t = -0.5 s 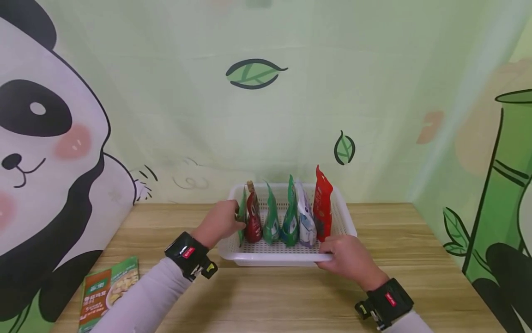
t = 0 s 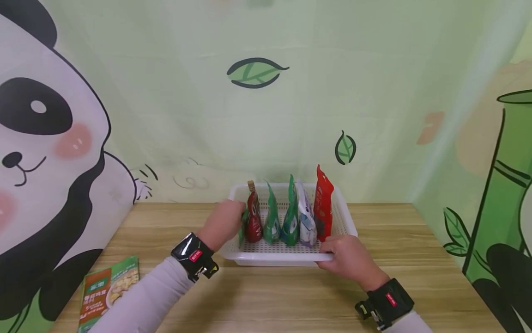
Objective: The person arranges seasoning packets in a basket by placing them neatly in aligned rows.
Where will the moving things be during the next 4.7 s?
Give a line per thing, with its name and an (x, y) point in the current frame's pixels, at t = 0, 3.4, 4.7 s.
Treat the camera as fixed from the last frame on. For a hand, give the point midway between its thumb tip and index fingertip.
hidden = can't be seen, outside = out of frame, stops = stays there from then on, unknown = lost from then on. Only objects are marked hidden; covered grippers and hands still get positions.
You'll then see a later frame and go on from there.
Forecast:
green and orange soup seasoning packet: (109, 292) hidden (226, 223)

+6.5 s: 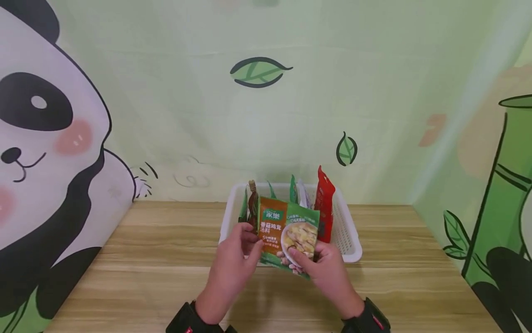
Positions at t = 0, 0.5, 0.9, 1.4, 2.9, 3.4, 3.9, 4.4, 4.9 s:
green and orange soup seasoning packet: (288, 236) (285, 235) (276, 231) (265, 228) (236, 224) (219, 197) (214, 187) (211, 185) (212, 180)
left hand: (259, 231) (281, 235) (286, 235) (271, 239) (237, 226) (218, 198) (212, 187) (209, 183) (213, 182)
right hand: (284, 241) (280, 248) (272, 250) (268, 256) (312, 254) stops

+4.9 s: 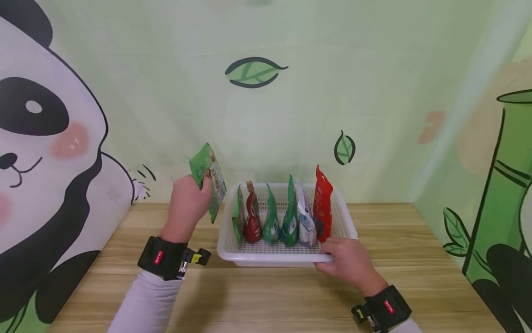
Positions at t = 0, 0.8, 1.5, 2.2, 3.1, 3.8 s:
green and orange soup seasoning packet: (209, 181) (239, 195) (243, 220) (249, 216) stops
left hand: (210, 183) (237, 199) (243, 211) (248, 212) (246, 218) (241, 222)

